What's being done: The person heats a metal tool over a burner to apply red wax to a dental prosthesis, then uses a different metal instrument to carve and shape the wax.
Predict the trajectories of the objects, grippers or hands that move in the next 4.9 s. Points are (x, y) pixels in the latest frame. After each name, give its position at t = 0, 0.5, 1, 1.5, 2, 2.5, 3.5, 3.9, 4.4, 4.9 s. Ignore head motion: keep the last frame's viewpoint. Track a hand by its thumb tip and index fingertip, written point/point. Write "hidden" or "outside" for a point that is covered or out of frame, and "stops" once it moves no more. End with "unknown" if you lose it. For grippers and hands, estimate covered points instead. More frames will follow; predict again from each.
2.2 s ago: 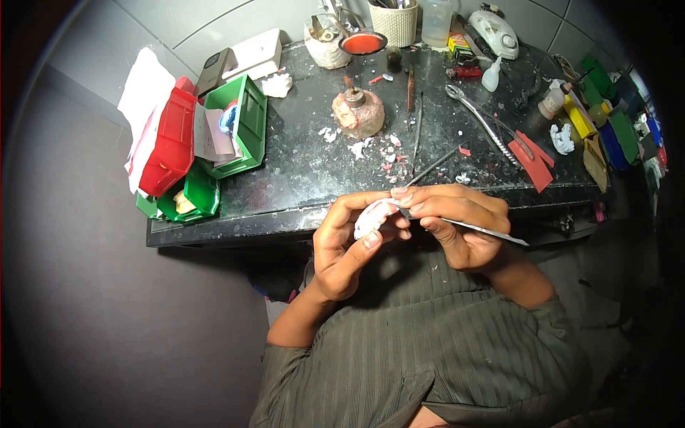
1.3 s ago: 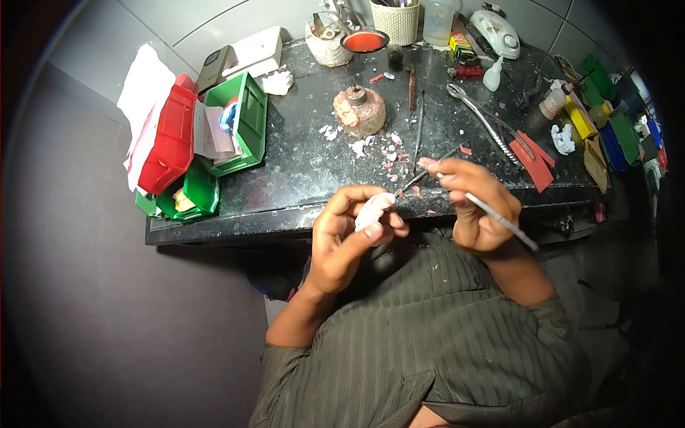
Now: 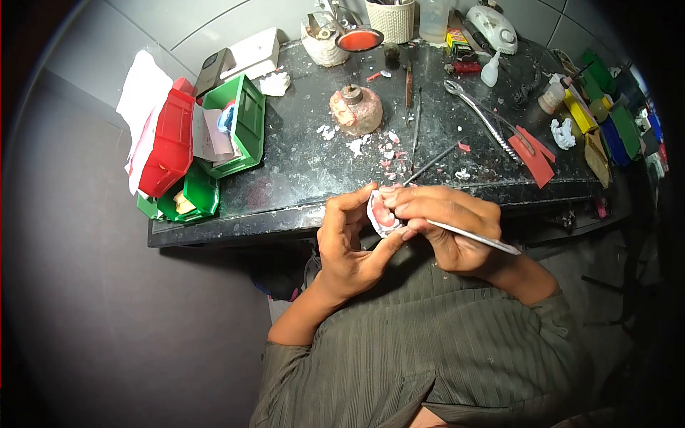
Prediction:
white dental cast with red wax and teeth: (383, 213) (382, 212) (383, 210) (382, 211) (377, 213) (382, 218) (382, 214) (383, 214) (341, 173) (320, 152)
flat metal wax carving knife: (458, 231) (455, 231) (456, 229) (455, 225) (470, 197) (459, 221) (460, 236) (462, 223) (525, 124) (477, 135)
left hand: (406, 234)/(372, 188) (404, 228)/(370, 184) (405, 227)/(370, 183) (405, 227)/(372, 183) (399, 233)/(371, 182) (402, 242)/(372, 182) (408, 237)/(374, 186) (407, 234)/(376, 182) (356, 185)/(338, 149) (312, 152)/(301, 144)
right hand: (414, 225)/(404, 207) (411, 221)/(406, 208) (412, 220)/(406, 208) (410, 216)/(403, 202) (443, 209)/(435, 207) (424, 218)/(418, 194) (411, 224)/(401, 208) (413, 219)/(404, 206) (507, 133)/(496, 128) (522, 221)/(541, 224)

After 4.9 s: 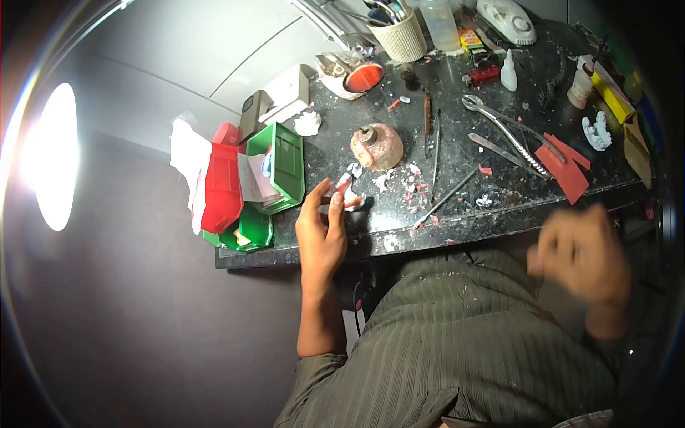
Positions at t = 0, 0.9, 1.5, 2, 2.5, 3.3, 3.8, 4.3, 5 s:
white dental cast with red wax and teeth: (348, 190) (345, 191) (345, 191) (345, 191) (343, 185) (319, 212) (348, 201) (374, 206) (369, 212)
flat metal wax carving knife: (497, 150) (497, 150) (497, 150) (497, 150) (497, 150) (500, 150) (498, 133) (446, 226) (438, 254)
left hand: (337, 195)/(330, 186) (356, 298)/(359, 300) (350, 204)/(309, 184) (353, 199)/(322, 176) (359, 196)/(332, 176) (297, 201)/(332, 169) (341, 212)/(339, 178) (389, 218)/(349, 206) (384, 220)/(347, 207)
right hand: (529, 258)/(554, 258) (520, 258)/(523, 255) (523, 248)/(525, 246) (527, 252)/(529, 246) (538, 244)/(540, 233) (520, 163)/(522, 158) (525, 142)/(520, 143) (397, 212)/(388, 192) (390, 234)/(380, 219)

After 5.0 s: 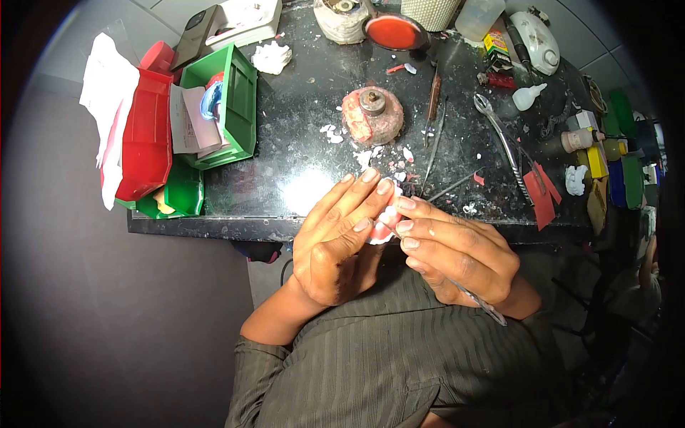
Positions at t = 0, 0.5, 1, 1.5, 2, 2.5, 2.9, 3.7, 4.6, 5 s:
white dental cast with red wax and teeth: (385, 220) (388, 221) (386, 221) (382, 218) (381, 223) (380, 225) (382, 226) (384, 216) (387, 221) (355, 232)
flat metal wax carving knife: (455, 282) (455, 273) (451, 278) (447, 273) (455, 271) (457, 270) (460, 268) (468, 229) (469, 221) (496, 205)
left hand: (391, 226)/(369, 217) (391, 224)/(369, 214) (389, 223)/(369, 214) (388, 220)/(365, 212) (382, 225)/(361, 213) (381, 232)/(360, 214) (384, 237)/(363, 213) (378, 232)/(380, 186) (379, 232)/(388, 184) (337, 200)/(369, 173)
right hand: (410, 254)/(413, 243) (416, 247)/(418, 234) (414, 247)/(415, 237) (412, 245)/(412, 235) (418, 245)/(418, 231) (416, 250)/(417, 234) (419, 248)/(419, 230) (422, 222)/(418, 212) (426, 221)/(423, 218) (482, 212)/(471, 202)

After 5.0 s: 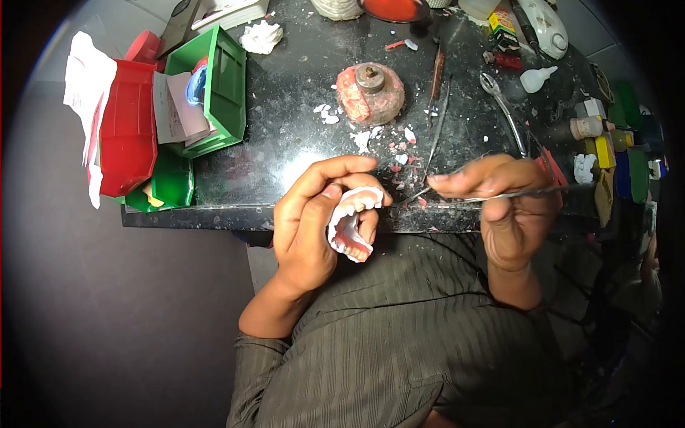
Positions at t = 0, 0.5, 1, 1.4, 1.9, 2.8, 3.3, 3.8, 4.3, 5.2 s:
white dental cast with red wax and teeth: (352, 221) (365, 229) (365, 229) (365, 226) (371, 209) (376, 213) (379, 210) (379, 225) (380, 221) (363, 210)
flat metal wax carving knife: (508, 195) (462, 252) (460, 252) (460, 242) (520, 212) (463, 260) (478, 249) (480, 248) (484, 231) (447, 277)
left hand: (331, 187)/(367, 157) (332, 209)/(358, 178) (328, 210)/(355, 186) (332, 209)/(356, 185) (374, 254)/(339, 173) (398, 266)/(342, 193) (400, 262)/(351, 195) (357, 238)/(344, 178) (358, 239)/(346, 177) (396, 229)/(332, 224)
right hand: (496, 204)/(482, 191) (416, 254)/(413, 236) (414, 255)/(407, 238) (415, 246)/(407, 230) (490, 229)/(482, 201) (414, 245)/(417, 230) (429, 231)/(429, 220) (437, 236)/(434, 229) (432, 241)/(430, 227) (408, 242)/(405, 230)

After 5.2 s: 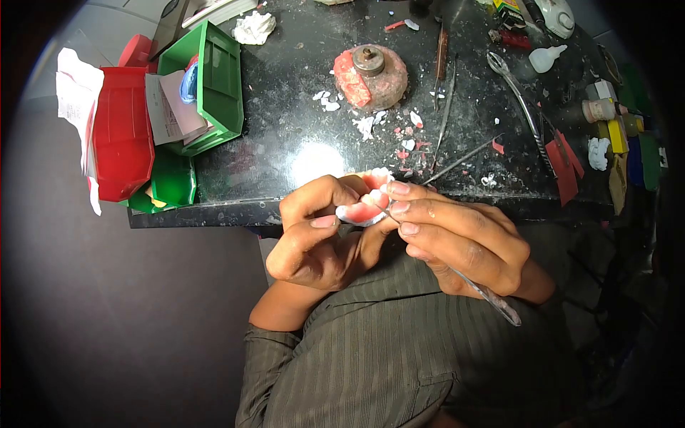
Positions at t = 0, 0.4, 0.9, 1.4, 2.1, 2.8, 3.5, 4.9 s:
white dental cast with red wax and teeth: (366, 202) (367, 211) (353, 228) (353, 228) (354, 212) (366, 205) stops
flat metal wax carving knife: (458, 274) (476, 261) (449, 256) (449, 253) (487, 194) (460, 253) (464, 253) (451, 277)
left hand: (404, 221)/(331, 221) (390, 211)/(331, 205) (309, 213)/(331, 153) (276, 204)/(329, 166) (374, 246)/(312, 171) (393, 210)/(329, 223) (387, 206)/(332, 229) (383, 206)/(333, 220)
right hand: (416, 236)/(412, 224) (433, 243)/(427, 220) (405, 257)/(399, 239) (402, 248)/(395, 232) (509, 214)/(481, 170) (410, 238)/(404, 214) (410, 234)/(404, 217) (399, 241)/(398, 228)

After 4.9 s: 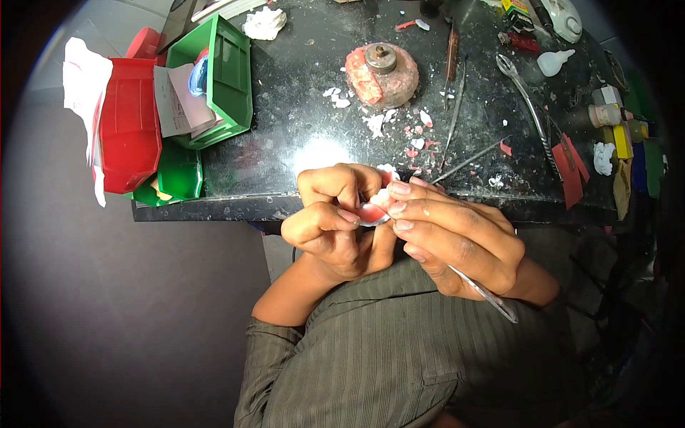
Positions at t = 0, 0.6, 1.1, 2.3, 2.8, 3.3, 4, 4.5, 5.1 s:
white dental cast with red wax and teeth: (376, 202) (377, 202) (376, 210) (374, 218) (374, 215) (376, 208) (371, 213) (394, 191) (371, 215)
flat metal wax carving knife: (460, 275) (466, 270) (481, 245) (476, 226) (494, 193) (471, 247) (451, 217) (476, 195) (482, 236)
left hand: (393, 203)/(344, 216) (401, 203)/(341, 211) (404, 219)/(342, 194) (399, 229)/(337, 196) (393, 242)/(333, 177) (404, 222)/(345, 187) (401, 231)/(328, 189) (380, 197)/(395, 148) (310, 168)/(399, 196)
right hand: (409, 238)/(409, 225) (414, 238)/(415, 225) (425, 224)/(425, 208) (421, 226)/(414, 223) (470, 205)/(453, 190) (459, 294)/(435, 225) (408, 232)/(414, 201) (460, 223)/(455, 200) (445, 238)/(439, 211)

